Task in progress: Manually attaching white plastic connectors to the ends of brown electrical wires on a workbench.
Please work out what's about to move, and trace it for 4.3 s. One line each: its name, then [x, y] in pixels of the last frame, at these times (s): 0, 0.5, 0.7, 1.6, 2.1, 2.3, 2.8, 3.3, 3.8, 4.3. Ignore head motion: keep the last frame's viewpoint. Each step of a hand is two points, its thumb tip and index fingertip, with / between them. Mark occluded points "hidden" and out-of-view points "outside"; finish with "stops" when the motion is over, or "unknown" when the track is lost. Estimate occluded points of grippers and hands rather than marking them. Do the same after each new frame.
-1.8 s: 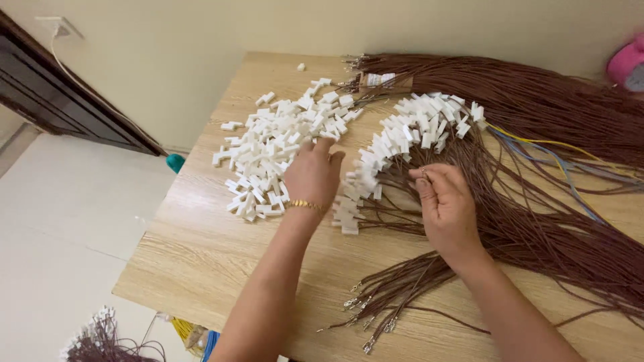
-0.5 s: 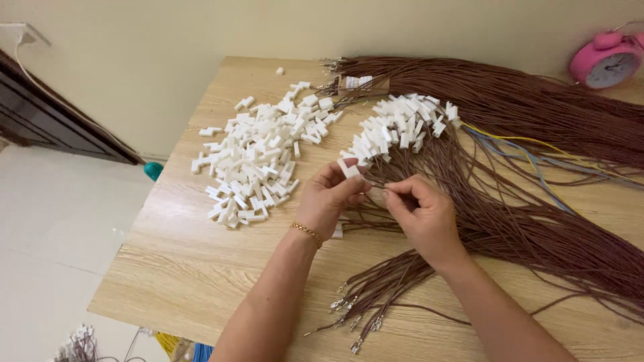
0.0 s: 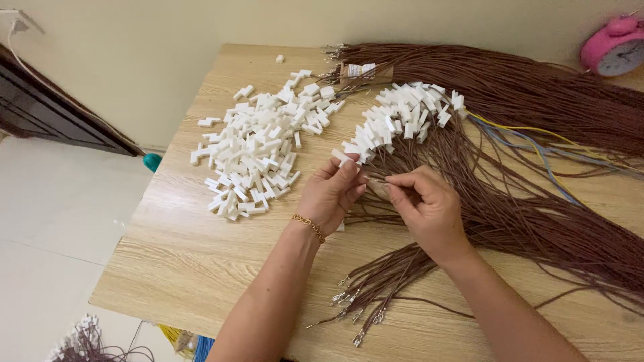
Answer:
white plastic connector: [343, 159] [359, 168] [365, 170] hidden hidden hidden hidden hidden hidden hidden
small bunch of brown wires: hidden hidden hidden hidden [381, 265] [392, 240] [393, 201] [401, 184] [397, 179] [394, 188]
left hand: [348, 164]/[354, 158] [352, 164]/[366, 160] [357, 166]/[361, 170] [349, 158]/[333, 142] [293, 203]/[286, 182] [274, 205]/[270, 190] [298, 192]/[293, 187] [285, 163]/[285, 161] [342, 170]/[352, 158] [343, 173]/[340, 162]
right hand: [388, 190]/[390, 182] [391, 189]/[395, 184] [392, 189]/[397, 186] [372, 251]/[368, 248] [391, 265]/[388, 255] [409, 243]/[400, 236] [381, 210]/[379, 208] [386, 196]/[383, 199] [396, 184]/[394, 182] [387, 193]/[390, 188]

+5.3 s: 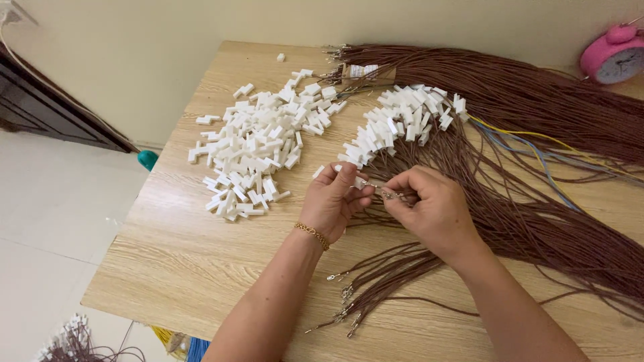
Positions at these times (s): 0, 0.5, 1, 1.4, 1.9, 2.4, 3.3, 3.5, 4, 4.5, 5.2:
white plastic connector: [318, 172] [318, 172] hidden hidden hidden [330, 150] [356, 171] [357, 172] [355, 170] [363, 173] hidden
small bunch of brown wires: [394, 194] [388, 195] [385, 189] [429, 149] [400, 176] [411, 174] [397, 177] [395, 179] [396, 182] [391, 190] [421, 157]
left hand: [347, 166]/[351, 169] [359, 172]/[358, 174] [362, 167]/[362, 169] [320, 176]/[316, 165] [320, 185]/[325, 176] [324, 163]/[330, 157] [350, 171]/[363, 160] [350, 170]/[364, 159] [345, 165]/[359, 157] [358, 169]/[366, 165] [304, 146]/[302, 147]
right hand: [386, 198]/[391, 189] [382, 199]/[389, 191] [381, 190]/[386, 186] [411, 160]/[405, 160] [391, 186]/[387, 178] [398, 180]/[395, 176] [394, 181]/[397, 187] [392, 182]/[396, 192] [392, 186]/[397, 192] [385, 191]/[394, 190] [418, 162]/[410, 163]

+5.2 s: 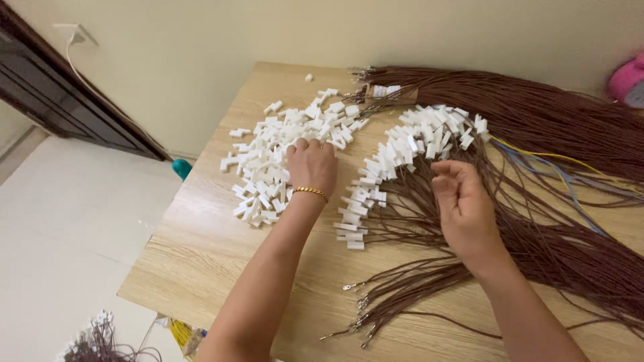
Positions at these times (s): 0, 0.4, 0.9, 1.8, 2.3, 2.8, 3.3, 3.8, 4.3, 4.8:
white plastic connector: hidden [340, 143] [377, 171] [377, 172] [381, 178] [388, 183] [390, 183] hidden hidden hidden
white plastic connector: hidden hidden [320, 183] [320, 183] [320, 183] [320, 183] [320, 183] [337, 180] [353, 176] [370, 173]
small bunch of brown wires: [443, 171] [431, 188] [421, 194] [411, 201] [414, 209] [413, 211] [410, 211] [424, 181] [415, 195] [412, 197]
left hand: [328, 155]/[326, 156] [338, 149]/[340, 142] [367, 175]/[374, 160] [372, 177]/[381, 164] [376, 178]/[379, 176] [385, 184]/[385, 181] [390, 185]/[389, 184] [368, 171]/[367, 154] [320, 188]/[322, 187] [356, 156]/[366, 153]
right hand: [439, 175]/[431, 176] [418, 192]/[416, 188] [411, 197]/[411, 192] [409, 200]/[416, 196] [406, 198]/[416, 199] [406, 199]/[415, 200] [406, 201]/[414, 199] [419, 186]/[415, 181] [410, 204]/[421, 179] [414, 204]/[414, 200]

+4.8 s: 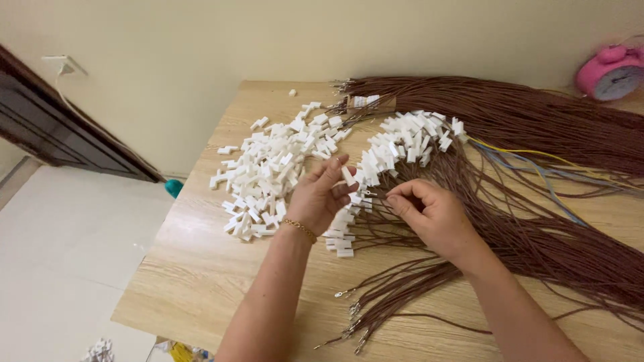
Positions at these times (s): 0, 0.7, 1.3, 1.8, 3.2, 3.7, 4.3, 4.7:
white plastic connector: [348, 176] [358, 185] [357, 177] [361, 178] [375, 180] hidden hidden hidden
small bunch of brown wires: hidden hidden hidden hidden hidden [373, 287] [390, 207] [397, 186]
left hand: [334, 162]/[345, 158] [347, 171]/[355, 176] [356, 181]/[363, 167] [352, 177]/[364, 170] [371, 178]/[377, 178] [284, 174]/[284, 166] [294, 199]/[294, 195] [327, 170]/[335, 166]
right hand: [390, 202]/[392, 199] [388, 198]/[390, 194] [396, 193]/[398, 189] [393, 196]/[398, 193] [392, 191]/[397, 187] [375, 290]/[370, 267] [396, 219]/[390, 211] [398, 192]/[395, 192]

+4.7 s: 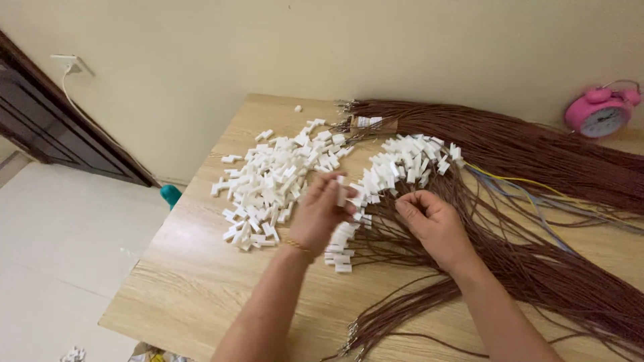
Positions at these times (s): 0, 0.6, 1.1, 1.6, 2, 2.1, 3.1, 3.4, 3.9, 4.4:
white plastic connector: [341, 191] [371, 194] [374, 196] [375, 191] [370, 198] [369, 197] [374, 198] [375, 200] [383, 211] [379, 210]
left hand: [333, 182]/[341, 179] [360, 196]/[369, 185] [358, 190]/[365, 186] [365, 196]/[374, 187] [367, 197]/[373, 182] [368, 197]/[372, 180] [376, 206]/[382, 193] [377, 207]/[384, 195] [386, 218]/[390, 209] [382, 214]/[384, 207]
right hand: [401, 208]/[398, 207] [404, 205]/[403, 202] [401, 207]/[404, 208] [407, 205]/[409, 204] [406, 204]/[407, 207] [406, 205]/[407, 208] [407, 206]/[410, 208] [408, 207]/[412, 210] [404, 212]/[406, 215] [396, 212]/[396, 215]

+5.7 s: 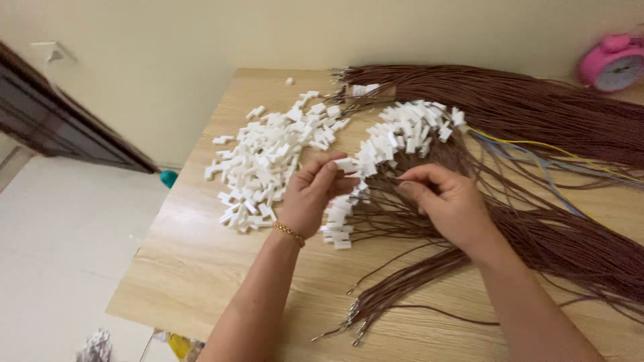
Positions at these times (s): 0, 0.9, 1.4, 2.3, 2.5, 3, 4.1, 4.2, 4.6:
white plastic connector: [346, 166] [374, 182] [384, 185] [366, 177] [367, 178] [370, 180] [382, 182] [383, 181] hidden
small bunch of brown wires: [399, 178] [389, 186] [399, 179] [389, 190] [390, 189] [393, 189] [390, 193] [390, 192] hidden
left hand: [330, 164]/[345, 157] [371, 188]/[376, 174] [370, 186]/[381, 178] [357, 177]/[358, 173] [358, 177]/[363, 176] [362, 180]/[364, 177] [378, 180]/[377, 175] [376, 179]/[376, 175] [348, 164]/[340, 155]
right hand: [403, 186]/[402, 181] [393, 193]/[390, 192] [402, 184]/[398, 183] [395, 196]/[399, 196] [394, 197]/[402, 197] [395, 195]/[407, 193] [392, 195]/[399, 191] [392, 193]/[400, 190] [387, 203]/[401, 180]

